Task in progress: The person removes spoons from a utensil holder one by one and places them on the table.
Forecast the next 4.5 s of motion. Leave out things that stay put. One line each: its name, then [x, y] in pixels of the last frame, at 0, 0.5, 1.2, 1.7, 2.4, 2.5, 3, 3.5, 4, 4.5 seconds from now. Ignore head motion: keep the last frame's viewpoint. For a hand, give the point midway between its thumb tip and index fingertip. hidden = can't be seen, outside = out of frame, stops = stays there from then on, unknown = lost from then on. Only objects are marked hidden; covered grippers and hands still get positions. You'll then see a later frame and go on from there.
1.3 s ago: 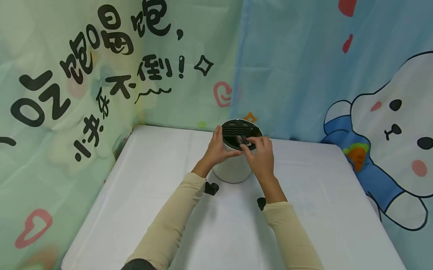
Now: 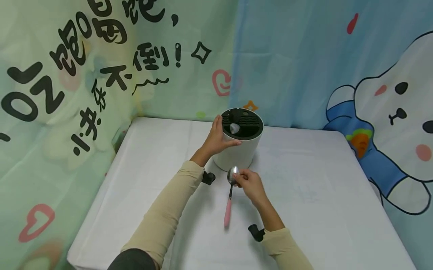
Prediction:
pink-handled metal spoon: [230, 197] [219, 211] stops
white-handled metal spoon: [234, 129] [234, 129] [234, 129] [235, 129] [243, 122] [246, 123] [266, 125] [251, 181] [241, 202] [237, 208]
right hand: [248, 171] [232, 186] [239, 182] [254, 127] [256, 125] [261, 119] [282, 111] [267, 156] [255, 179] [250, 184]

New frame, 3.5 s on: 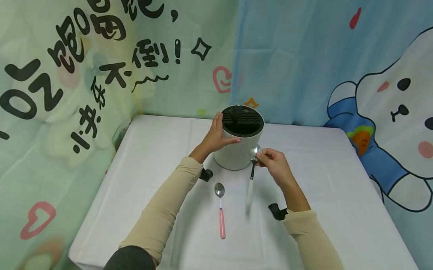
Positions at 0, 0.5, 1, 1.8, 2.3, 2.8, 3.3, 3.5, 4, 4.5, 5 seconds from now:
white-handled metal spoon: [252, 178] [242, 200] [237, 206] [235, 209] stops
right hand: [268, 154] [255, 177] [250, 182] [245, 184] [245, 185] [251, 185] [258, 182] [264, 177] [274, 149] [268, 129] [251, 119]

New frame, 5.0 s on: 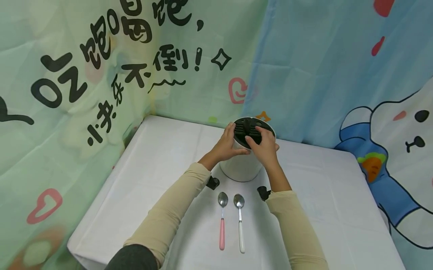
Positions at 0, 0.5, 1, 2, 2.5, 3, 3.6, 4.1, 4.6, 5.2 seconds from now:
black spoon: [248, 127] [247, 128] [248, 128] [251, 128] [252, 125] [257, 122] [266, 127] [278, 152] [280, 175] [274, 194]
right hand: [264, 132] [258, 130] [257, 131] [261, 130] [263, 126] [267, 122] [281, 122] [294, 139] [294, 159] [288, 172]

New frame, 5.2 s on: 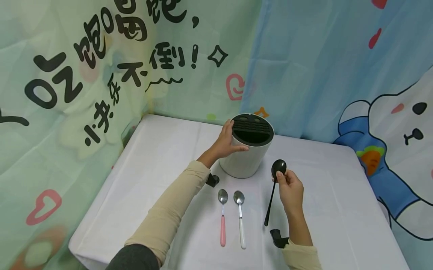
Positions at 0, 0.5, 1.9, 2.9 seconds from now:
black spoon: [273, 191] [272, 192] [263, 207] [260, 216]
right hand: [286, 168] [283, 169] [274, 182] [269, 192]

